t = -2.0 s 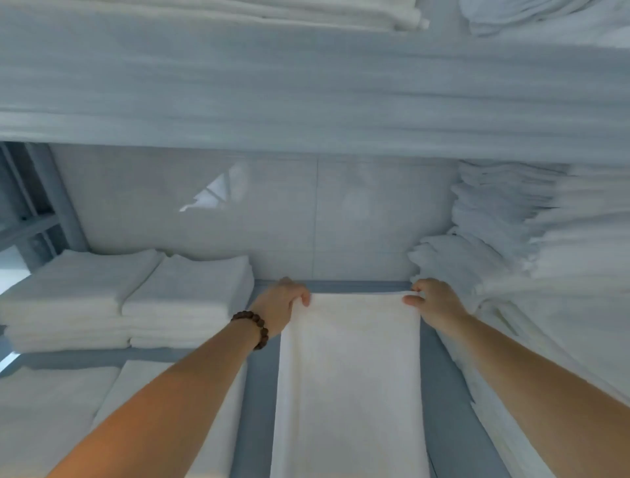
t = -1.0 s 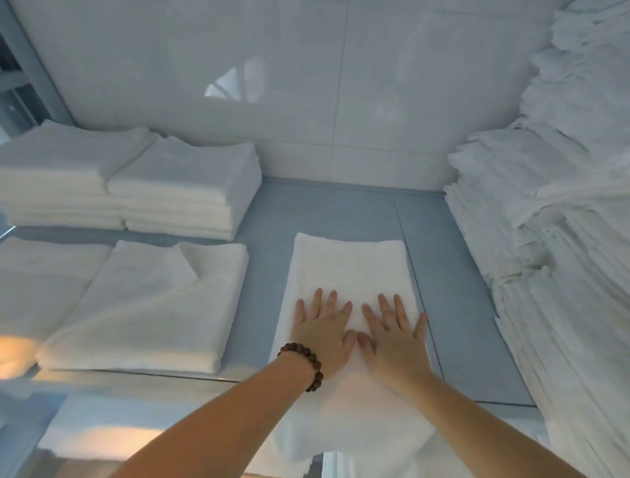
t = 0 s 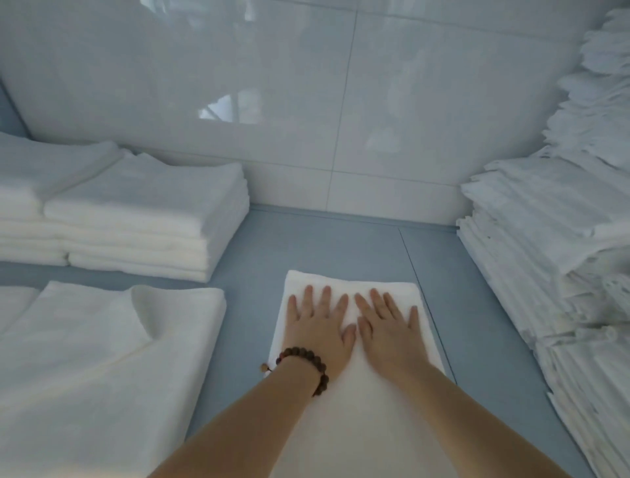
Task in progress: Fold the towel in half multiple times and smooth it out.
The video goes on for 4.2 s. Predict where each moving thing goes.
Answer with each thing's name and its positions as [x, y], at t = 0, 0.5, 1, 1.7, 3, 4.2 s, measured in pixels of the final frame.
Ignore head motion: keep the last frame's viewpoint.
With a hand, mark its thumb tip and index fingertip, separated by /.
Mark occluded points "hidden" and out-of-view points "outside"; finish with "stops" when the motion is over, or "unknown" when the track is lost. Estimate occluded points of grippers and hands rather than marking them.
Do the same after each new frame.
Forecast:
white towel: [359, 404] [357, 429] [354, 376] [353, 334] [366, 371] [365, 383]
left hand: [351, 319]/[341, 286] [356, 435]/[340, 401] [359, 363]/[353, 316] [327, 314]/[328, 285] outside outside
right hand: [364, 311]/[362, 286] [375, 412]/[376, 378] [362, 366]/[360, 341] [371, 334]/[376, 305] outside outside

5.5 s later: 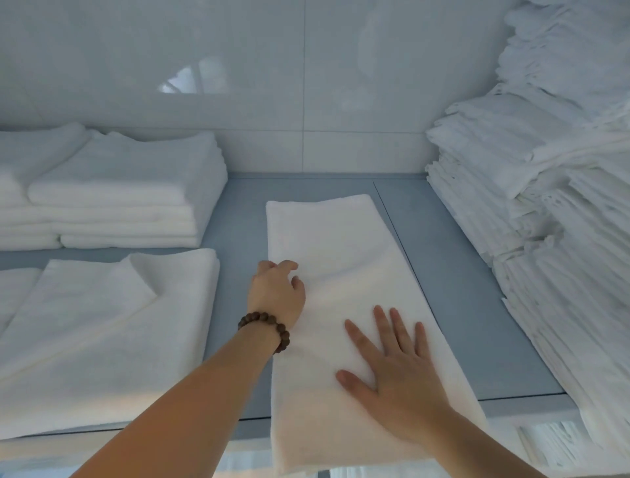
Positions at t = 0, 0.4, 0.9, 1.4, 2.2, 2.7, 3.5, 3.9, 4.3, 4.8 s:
white towel: [345, 301] [339, 295] [334, 289] [331, 282] [336, 282] [338, 298] [343, 279] [347, 291] [348, 302] [378, 390]
left hand: [293, 272]/[294, 261] [283, 258]/[293, 250] [282, 237]/[287, 227] [313, 234]/[315, 219] [310, 222]/[301, 206] [322, 278]/[313, 253] [340, 303]/[333, 273] [376, 449]/[343, 347] [307, 421]/[344, 370] outside
right hand: [340, 369]/[347, 316] [330, 296]/[339, 261] [330, 297]/[339, 261] [328, 296]/[338, 260] [330, 295]/[356, 258] [371, 294]/[371, 267] [354, 313]/[354, 281] [389, 421]/[385, 344] [485, 465]/[407, 382] outside

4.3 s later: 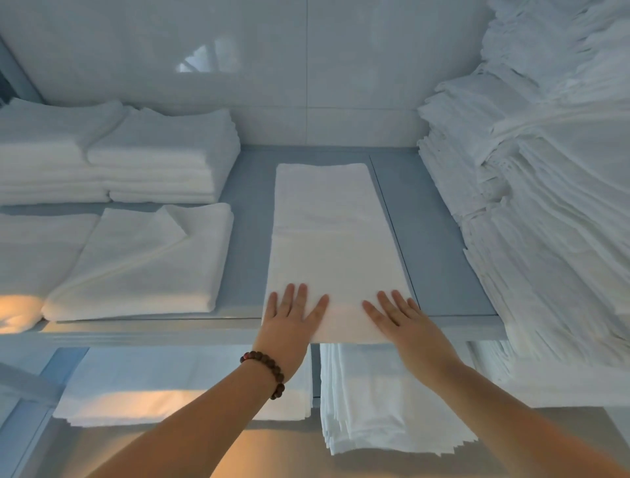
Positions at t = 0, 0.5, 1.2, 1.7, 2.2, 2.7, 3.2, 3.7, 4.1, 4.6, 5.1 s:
white towel: [331, 241] [340, 285] [379, 391] [341, 302] [337, 304] [332, 297] [332, 295] [321, 257] [320, 257] [320, 263] [320, 263]
left hand: [296, 323]/[324, 287] [288, 384]/[316, 360] [288, 391]/[281, 397] [279, 235]/[274, 236] [287, 240]/[284, 241] [317, 265]/[311, 243] [319, 277]/[310, 251] [308, 232]/[303, 213] [311, 256]/[305, 234] [293, 270]/[281, 243] [254, 261]/[242, 236]
right hand: [426, 360]/[373, 302] [447, 395]/[387, 362] [513, 387]/[528, 382] [397, 234]/[406, 240] [369, 239]/[371, 239] [343, 263]/[340, 244] [342, 277]/[348, 251] [323, 231]/[332, 212] [325, 259]/[327, 234] [344, 264]/[350, 238] [312, 248]/[321, 238]

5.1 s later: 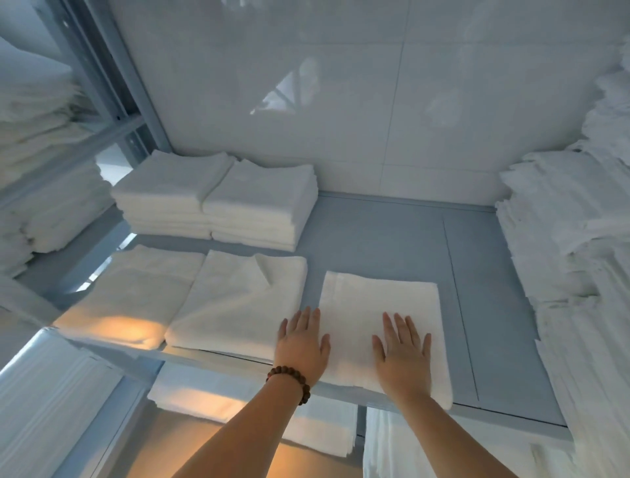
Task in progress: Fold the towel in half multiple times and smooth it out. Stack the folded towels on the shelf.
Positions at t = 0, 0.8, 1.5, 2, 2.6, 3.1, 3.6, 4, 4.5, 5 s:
white towel: [241, 301] [241, 301] [228, 297] [235, 297] [244, 313] [244, 312] [247, 315] [245, 316] [224, 245] [226, 172]
left hand: [325, 329]/[316, 302] [183, 302]/[208, 280] [188, 295]/[180, 261] [205, 285]/[218, 273] [227, 320]/[226, 304] [223, 306]/[229, 284] [215, 305]/[229, 289] [202, 305]/[223, 291] [177, 241]/[200, 220] [193, 160]/[208, 147]
right hand: [378, 334]/[385, 313] [210, 312]/[237, 292] [225, 283]/[221, 271] [222, 279]/[227, 257] [229, 300]/[252, 280] [277, 313]/[290, 292] [282, 316]/[289, 298] [285, 316]/[288, 303] [279, 253]/[280, 238] [273, 160]/[276, 152]

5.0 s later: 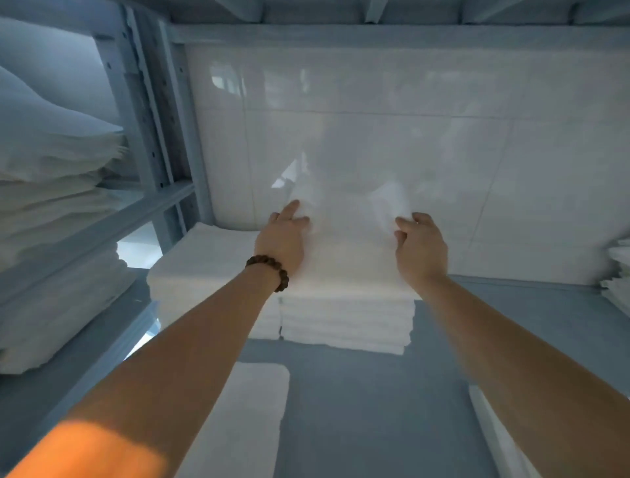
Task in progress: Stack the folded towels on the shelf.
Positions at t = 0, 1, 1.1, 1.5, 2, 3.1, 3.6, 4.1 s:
white towel: [349, 246] [349, 266] [346, 265] [346, 260] stops
white towel: [241, 422] [241, 422] [241, 422] [241, 422] [241, 422] [241, 422] [241, 422] [194, 442]
left hand: [290, 231]/[308, 215] [337, 241]/[334, 232] [345, 254]/[344, 243] [335, 260]/[326, 244] [340, 251]/[326, 236] [320, 281]/[319, 271] [239, 369]/[242, 340] outside/[207, 442]
right hand: [403, 232]/[398, 222] [363, 245]/[363, 231] [345, 257]/[343, 245] [366, 259]/[375, 247] [353, 250]/[368, 239] [370, 273]/[372, 269] [317, 353]/[326, 327] outside/[237, 455]

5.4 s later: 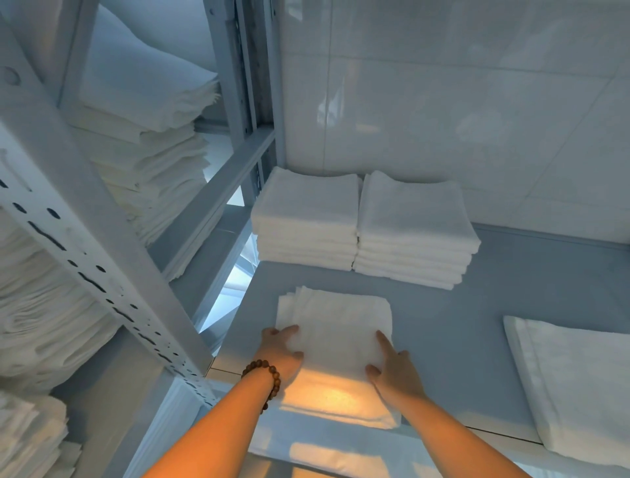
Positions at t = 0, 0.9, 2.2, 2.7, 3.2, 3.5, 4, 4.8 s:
white towel: [335, 353] [338, 261] [314, 194] [310, 192] stops
left hand: [299, 348]/[297, 324] [283, 273]/[296, 234] [284, 188]/[286, 182] [313, 234]/[305, 212] [401, 288]/[389, 258] [497, 326]/[477, 294] [577, 371]/[550, 339] [565, 384]/[543, 352]
right hand: [369, 362]/[379, 328] [380, 273]/[372, 247] [345, 188]/[342, 181] [352, 227]/[361, 205] [446, 298]/[458, 275] [560, 339]/[564, 312] outside outside

